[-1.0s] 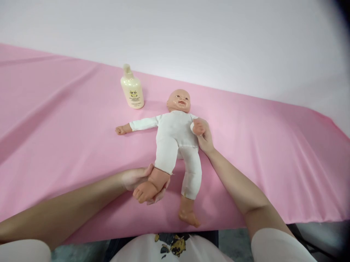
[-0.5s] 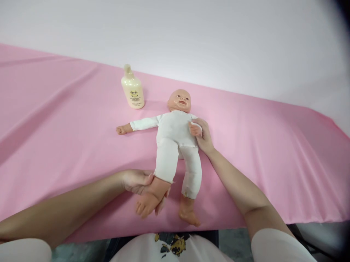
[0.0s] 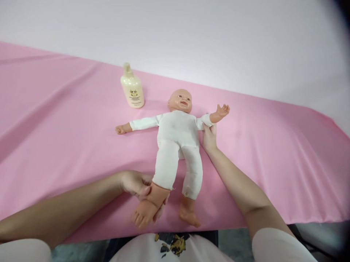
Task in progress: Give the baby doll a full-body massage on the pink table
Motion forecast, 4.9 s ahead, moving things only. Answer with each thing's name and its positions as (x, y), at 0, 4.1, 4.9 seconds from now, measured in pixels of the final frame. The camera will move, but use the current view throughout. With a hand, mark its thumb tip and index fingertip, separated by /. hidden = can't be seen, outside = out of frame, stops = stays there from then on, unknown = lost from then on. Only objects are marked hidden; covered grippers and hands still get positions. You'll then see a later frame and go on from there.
right hand: (204, 123)/(206, 117) (194, 134)/(191, 126) (191, 136)/(186, 129)

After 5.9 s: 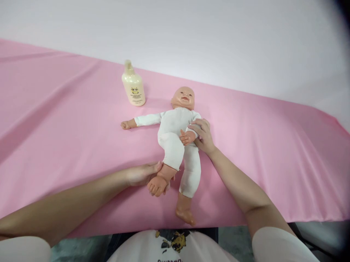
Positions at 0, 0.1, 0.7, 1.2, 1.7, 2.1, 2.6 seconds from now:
right hand: (192, 134)/(187, 128) (192, 134)/(187, 128) (206, 122)/(208, 114) (194, 131)/(189, 125) (206, 122)/(207, 116) (190, 134)/(185, 128) (205, 121)/(207, 114)

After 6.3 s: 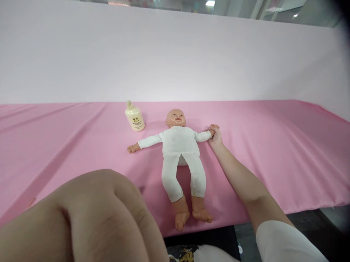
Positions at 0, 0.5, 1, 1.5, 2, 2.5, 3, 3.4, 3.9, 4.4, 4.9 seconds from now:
right hand: (211, 124)/(213, 126) (211, 124)/(210, 126) (209, 123)/(208, 125) (216, 129)/(224, 124) (187, 131)/(185, 120) (151, 147)/(142, 139) (154, 149)/(148, 144) (157, 147)/(152, 146) (158, 146)/(156, 148) (157, 148)/(156, 149) (159, 149)/(158, 150)

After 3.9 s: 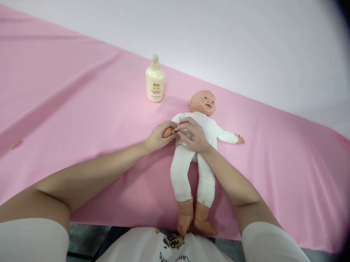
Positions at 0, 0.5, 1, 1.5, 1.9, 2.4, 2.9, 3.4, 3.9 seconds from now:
left hand: (179, 134)/(178, 131) (178, 135)/(178, 133) (177, 138)/(179, 134) (173, 127)/(177, 131) (173, 132)/(182, 134) (181, 135)/(178, 122) (180, 133)/(177, 125) (178, 130)/(176, 122) (175, 125)/(175, 128)
right hand: (179, 131)/(175, 133) (176, 133)/(174, 133) (177, 135)/(176, 135) (177, 134)/(175, 125) (177, 136)/(170, 115) (179, 135)/(172, 119) (181, 133)/(174, 118) (182, 131)/(175, 120) (178, 131)/(171, 122)

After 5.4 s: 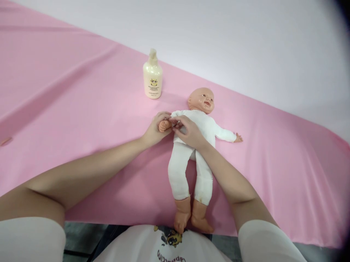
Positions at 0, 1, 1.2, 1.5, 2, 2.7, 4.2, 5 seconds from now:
left hand: (174, 129)/(173, 121) (178, 132)/(174, 127) (177, 133)/(174, 129) (175, 134)/(176, 128) (175, 134)/(179, 128) (174, 133)/(176, 133) (173, 124)/(176, 123) (170, 136)/(177, 123)
right hand: (176, 129)/(170, 122) (171, 135)/(168, 128) (172, 133)/(169, 130) (175, 131)/(172, 130) (178, 132)/(176, 131) (176, 134)/(176, 132) (173, 133)/(169, 123) (177, 135)/(168, 124)

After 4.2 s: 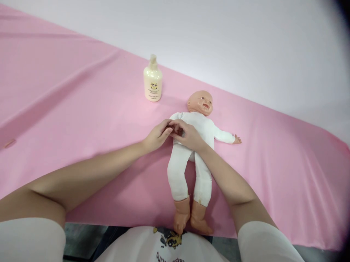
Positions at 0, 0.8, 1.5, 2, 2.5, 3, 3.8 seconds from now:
left hand: (172, 127)/(175, 125) (170, 138)/(176, 125) (171, 133)/(174, 118) (171, 122)/(174, 116) (167, 117)/(172, 117) (160, 113)/(170, 115) (164, 116)/(171, 117)
right hand: (172, 135)/(168, 125) (177, 137)/(168, 127) (174, 130)/(171, 123) (174, 129)/(172, 116) (171, 134)/(164, 119) (176, 128)/(175, 126) (189, 148)/(177, 148)

